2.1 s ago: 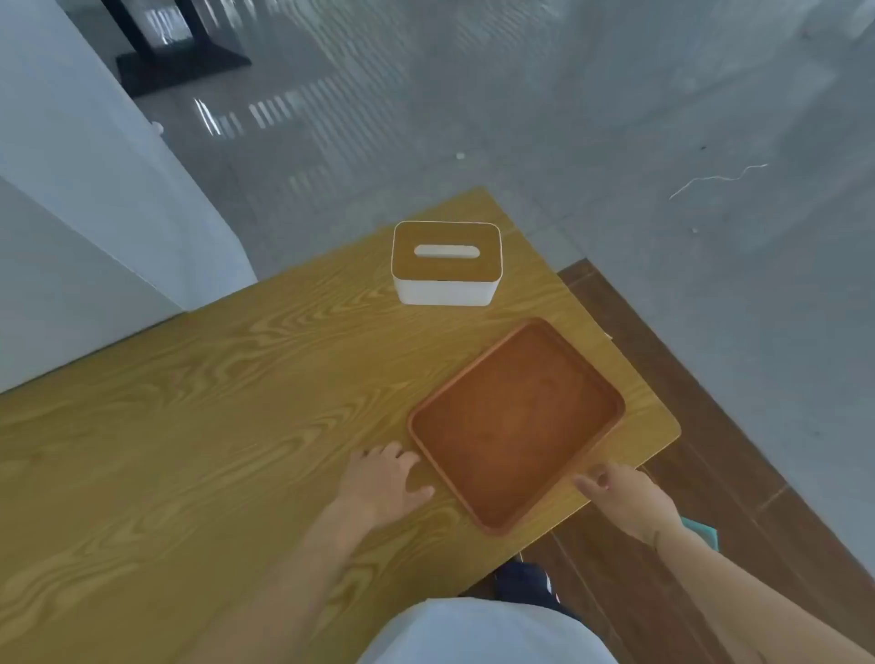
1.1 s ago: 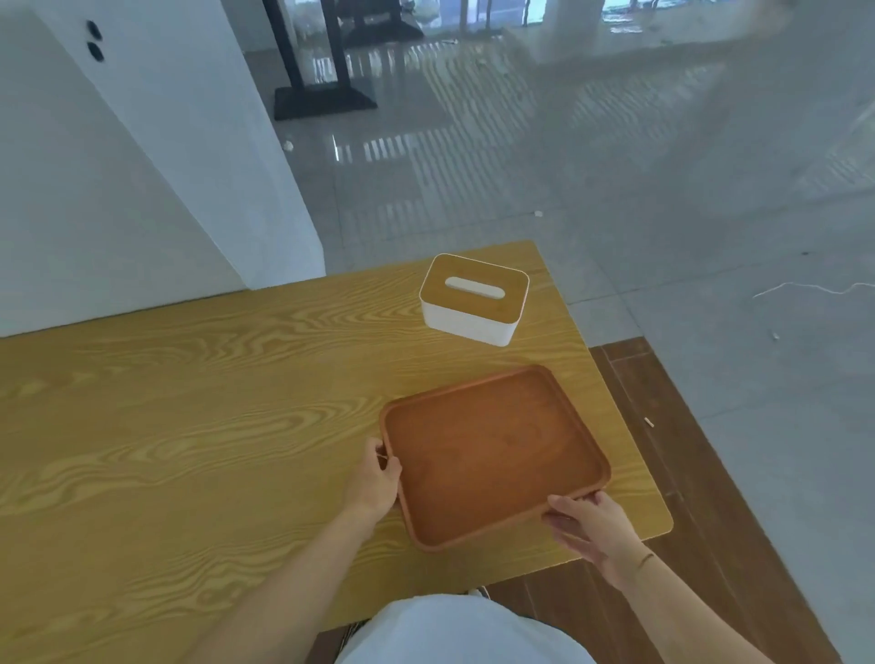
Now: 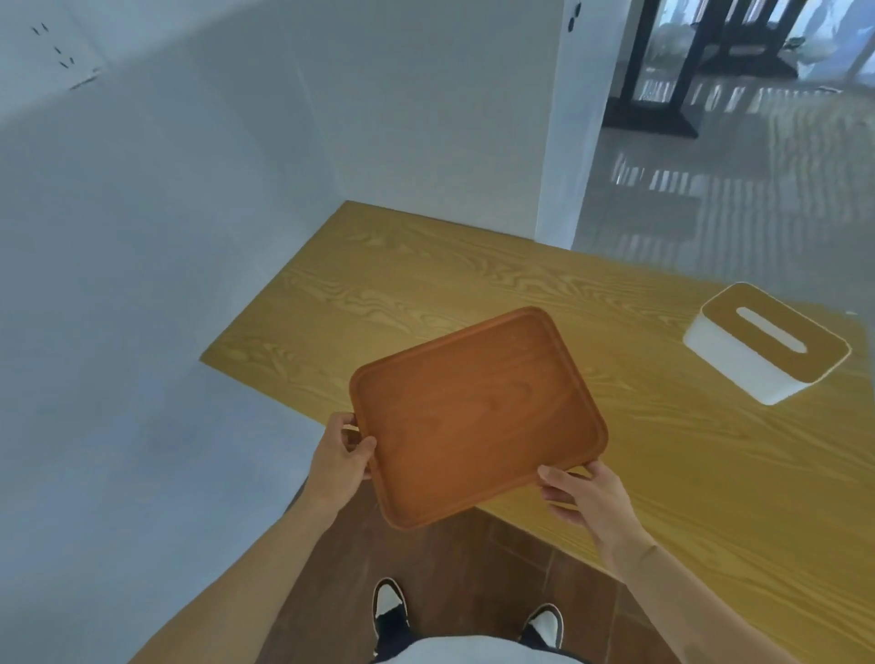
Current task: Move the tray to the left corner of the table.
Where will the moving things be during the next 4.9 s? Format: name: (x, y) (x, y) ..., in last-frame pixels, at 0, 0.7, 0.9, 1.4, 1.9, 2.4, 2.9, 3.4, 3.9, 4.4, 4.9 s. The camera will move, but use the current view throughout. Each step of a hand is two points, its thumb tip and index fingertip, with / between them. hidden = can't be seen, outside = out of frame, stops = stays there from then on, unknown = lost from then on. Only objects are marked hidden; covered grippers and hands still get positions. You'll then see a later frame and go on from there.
brown wooden tray: (477, 416) (350, 380) (362, 359) (407, 309) (436, 298) (453, 291) (455, 293) (455, 288) (458, 281) (475, 259) (473, 259)
left hand: (366, 436)/(361, 422) (256, 400)/(247, 388) (272, 374)/(266, 362) (329, 307)/(326, 296) (371, 281)/(370, 271) (399, 269)/(401, 264) (404, 270)/(403, 267) (397, 300)/(391, 275) (401, 297)/(398, 265) (419, 277)/(415, 244) (417, 276)/(414, 242)
right hand: (533, 468)/(547, 457) (399, 425)/(414, 420) (408, 402)/(422, 400) (440, 350)/(451, 355) (451, 339)/(459, 351) (457, 329)/(460, 341) (463, 330)/(462, 348) (476, 335)/(518, 322) (479, 327)/(520, 312) (494, 303)/(533, 285) (492, 301)/(530, 283)

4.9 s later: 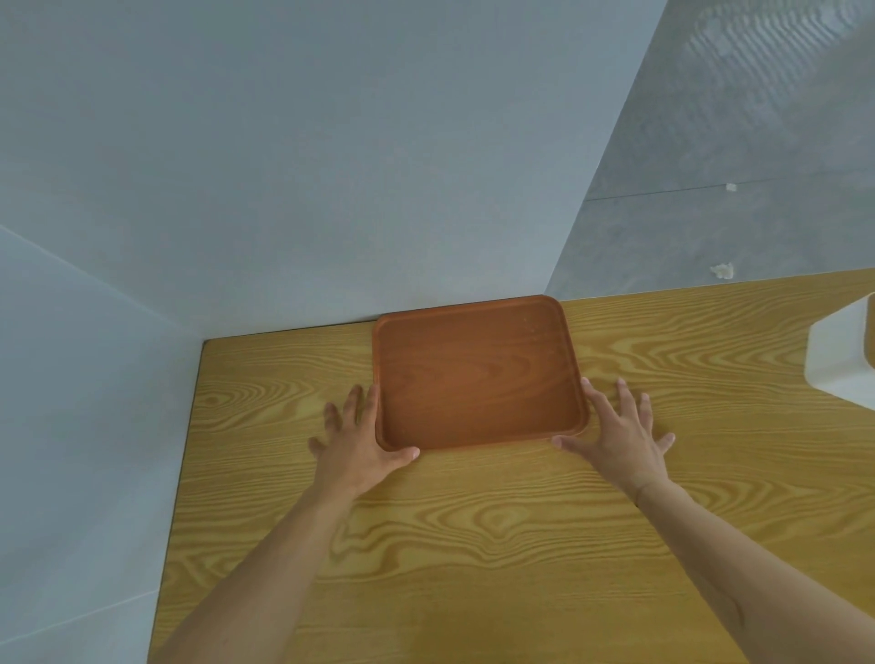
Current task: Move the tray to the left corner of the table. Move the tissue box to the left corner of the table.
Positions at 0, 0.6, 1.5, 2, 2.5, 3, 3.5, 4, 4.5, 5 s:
white tissue box with wooden lid: (846, 350) (846, 350) (846, 350) (846, 350) (846, 350) (846, 350) (858, 363) (872, 399) outside (829, 652)
left hand: (420, 452)/(372, 385) (396, 444)/(371, 398) outside/(768, 642) outside (873, 614)/(831, 546) outside outside outside outside outside
right hand: (552, 438)/(583, 381) (561, 442)/(586, 400) outside outside outside outside outside outside outside outside

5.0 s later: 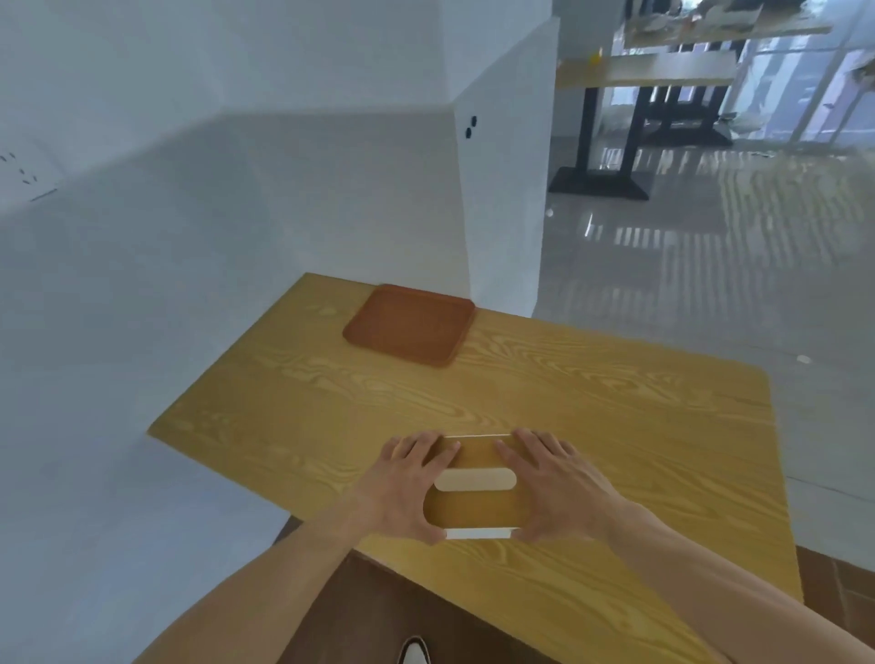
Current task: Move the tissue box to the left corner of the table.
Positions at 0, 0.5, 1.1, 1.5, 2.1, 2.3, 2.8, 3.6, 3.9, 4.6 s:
white tissue box with wooden lid: (476, 485) (329, 501) (208, 480) (225, 429) (253, 371) (259, 361) (257, 344) (255, 339) (258, 337) (281, 288)
left hand: (445, 534)/(453, 442) (298, 557)/(300, 464) (178, 526)/(191, 446) (197, 464)/(215, 397) (224, 396)/(251, 344) (228, 381)/(258, 334) (225, 363)/(260, 321) (226, 380)/(233, 340) (227, 374)/(237, 340) (260, 316)/(271, 293)
right hand: (508, 534)/(499, 437) (354, 537)/(343, 447) (225, 510)/(228, 432) (237, 453)/(246, 388) (259, 395)/(277, 342) (261, 383)/(282, 334) (256, 367)/(278, 320) (239, 383)/(263, 354) (247, 380)/(265, 351) (279, 320)/(287, 295)

